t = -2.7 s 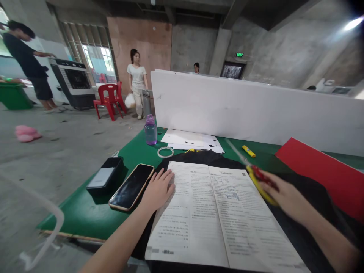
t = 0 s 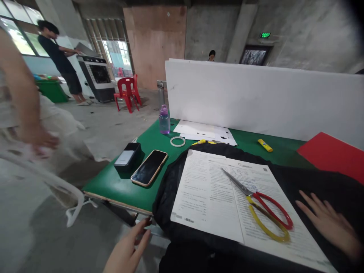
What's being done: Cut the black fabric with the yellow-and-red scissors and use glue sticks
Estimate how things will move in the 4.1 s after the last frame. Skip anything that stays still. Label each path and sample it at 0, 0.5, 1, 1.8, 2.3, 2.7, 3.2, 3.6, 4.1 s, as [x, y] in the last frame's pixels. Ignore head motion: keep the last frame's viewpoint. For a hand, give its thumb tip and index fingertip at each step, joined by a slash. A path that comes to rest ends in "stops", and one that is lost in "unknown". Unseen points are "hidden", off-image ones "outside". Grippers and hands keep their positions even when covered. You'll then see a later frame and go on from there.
large black fabric: [301, 184] [304, 184] [311, 184] [317, 185] stops
left hand: [150, 232]/[152, 225] [171, 258]/[175, 237] [155, 228]/[147, 229] [168, 209]/[170, 197] [202, 168]/[200, 159] [196, 160]/[191, 150] [198, 162]/[188, 146] [198, 163]/[189, 147] [196, 158]/[188, 147]

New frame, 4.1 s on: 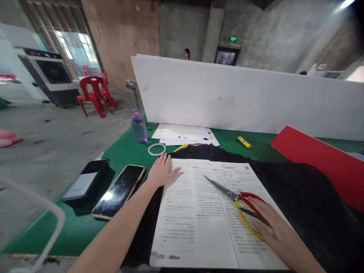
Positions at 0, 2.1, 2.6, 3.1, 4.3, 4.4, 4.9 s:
yellow-and-red scissors: [240, 200] [236, 199] [235, 200] [238, 202] [266, 156] [273, 151] [252, 149]
right hand: [254, 222]/[249, 200] [257, 225]/[251, 203] [259, 223]/[252, 202] [262, 220]/[254, 202] [272, 167]/[267, 162] [269, 159]/[268, 153] [247, 155]/[255, 153]

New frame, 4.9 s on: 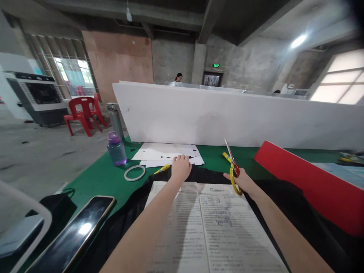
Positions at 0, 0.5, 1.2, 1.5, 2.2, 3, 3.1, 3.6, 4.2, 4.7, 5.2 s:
yellow-and-red scissors: [233, 167] [248, 169] [242, 173] [248, 173] [256, 177] [248, 181] [247, 183] [247, 182] [240, 183] [236, 182] [236, 182]
large black fabric: [287, 199] [286, 201] [295, 207] [304, 213] [274, 214] [275, 219] [275, 220] [274, 220] [313, 224] [308, 224] [309, 224]
left hand: [190, 163]/[189, 160] [197, 167]/[196, 163] [197, 167]/[197, 166] [195, 165]/[196, 165] [195, 169]/[195, 169] [194, 168]/[195, 171] stops
right hand: [226, 176]/[234, 172] [242, 170]/[244, 169] [239, 180]/[247, 172] [248, 180]/[252, 168] [265, 184]/[261, 170] [258, 187]/[251, 177] [257, 189]/[251, 180] [250, 189]/[250, 179] [240, 191]/[242, 179] [237, 189]/[241, 181] [237, 189]/[240, 179]

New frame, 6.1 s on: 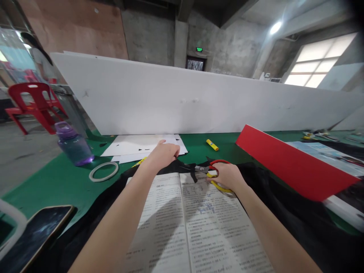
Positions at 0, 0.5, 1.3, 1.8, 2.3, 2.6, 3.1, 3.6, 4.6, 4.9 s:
yellow-and-red scissors: [208, 170] [206, 169] [204, 170] [200, 165] [196, 165] [196, 167] [195, 168] [190, 170] stops
large black fabric: [279, 197] [277, 196] [275, 196] [274, 198] [268, 196] [266, 197] [265, 195] [260, 196] stops
small black fabric strip: [188, 168] [184, 168] [179, 172] [179, 173] [177, 171] [180, 170] [180, 171] [181, 168] stops
left hand: [172, 157]/[175, 158] [172, 156]/[175, 158] [173, 154]/[176, 157] [174, 154]/[177, 158] [173, 155]/[176, 158] [174, 155]/[177, 157] [173, 154]/[177, 158] [177, 156]/[180, 159] [175, 150]/[179, 154] [177, 150]/[180, 153]
right hand: [207, 178]/[212, 168] [211, 178]/[211, 167] [208, 179]/[207, 165] [204, 173]/[202, 163] [201, 174]/[197, 163] [202, 173]/[198, 164] [198, 175]/[198, 165] [191, 176]/[192, 166] [193, 175]/[195, 163] [187, 178]/[193, 163]

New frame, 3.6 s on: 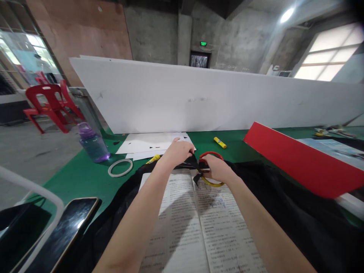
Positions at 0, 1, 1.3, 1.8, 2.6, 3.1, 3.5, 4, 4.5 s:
yellow-and-red scissors: [201, 167] [200, 164] [199, 166] [198, 165] [196, 163] [193, 161] [192, 163] [190, 164] [188, 163]
large black fabric: [273, 191] [273, 192] [274, 193] [273, 192] [269, 190] [264, 188] stops
small black fabric strip: [194, 165] [193, 162] [193, 164] [191, 161] [186, 159] [180, 158] [174, 154] [176, 154] [179, 154]
left hand: [189, 153]/[192, 156] [188, 148]/[192, 151] [190, 147]/[193, 151] [188, 146]/[191, 149] [184, 144]/[188, 147] [178, 142]/[184, 145] [173, 142]/[178, 143] [174, 140]/[178, 142] [176, 141]/[181, 144]
right hand: [202, 173]/[202, 163] [204, 171]/[205, 160] [199, 174]/[204, 160] [200, 171]/[201, 162] [199, 167]/[198, 161] [198, 165]/[197, 160] [197, 172]/[196, 164] [194, 175]/[194, 163] [187, 170]/[188, 160]

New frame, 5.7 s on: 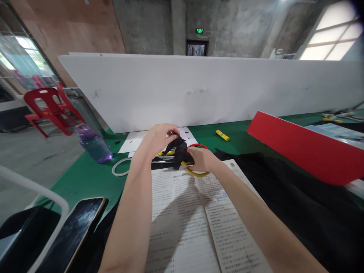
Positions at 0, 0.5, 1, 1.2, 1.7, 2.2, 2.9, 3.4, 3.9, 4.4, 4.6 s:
yellow-and-red scissors: [188, 161] [187, 162] [185, 160] [187, 155] [205, 138] [198, 139] [189, 141] [179, 148] [185, 147] [158, 152] [150, 157]
large black fabric: [275, 184] [275, 184] [275, 183] [280, 184] [280, 184] [280, 184] [263, 182] [256, 185] [259, 185] stops
small black fabric strip: [180, 149] [180, 150] [178, 146] [167, 134] [147, 130] [144, 138] stops
left hand: [175, 135]/[179, 138] [175, 135]/[179, 137] [175, 133]/[180, 135] [158, 124]/[161, 123] [150, 132]/[144, 123] [247, 160]/[241, 160] [133, 182]/[134, 175] [118, 175]/[121, 167] [132, 182]/[128, 181] [152, 190]/[158, 186] [152, 189]/[155, 186]
right hand: [188, 168]/[189, 157] [185, 166]/[189, 159] [185, 165]/[190, 161] [188, 160]/[191, 154] [204, 143]/[209, 138] unknown

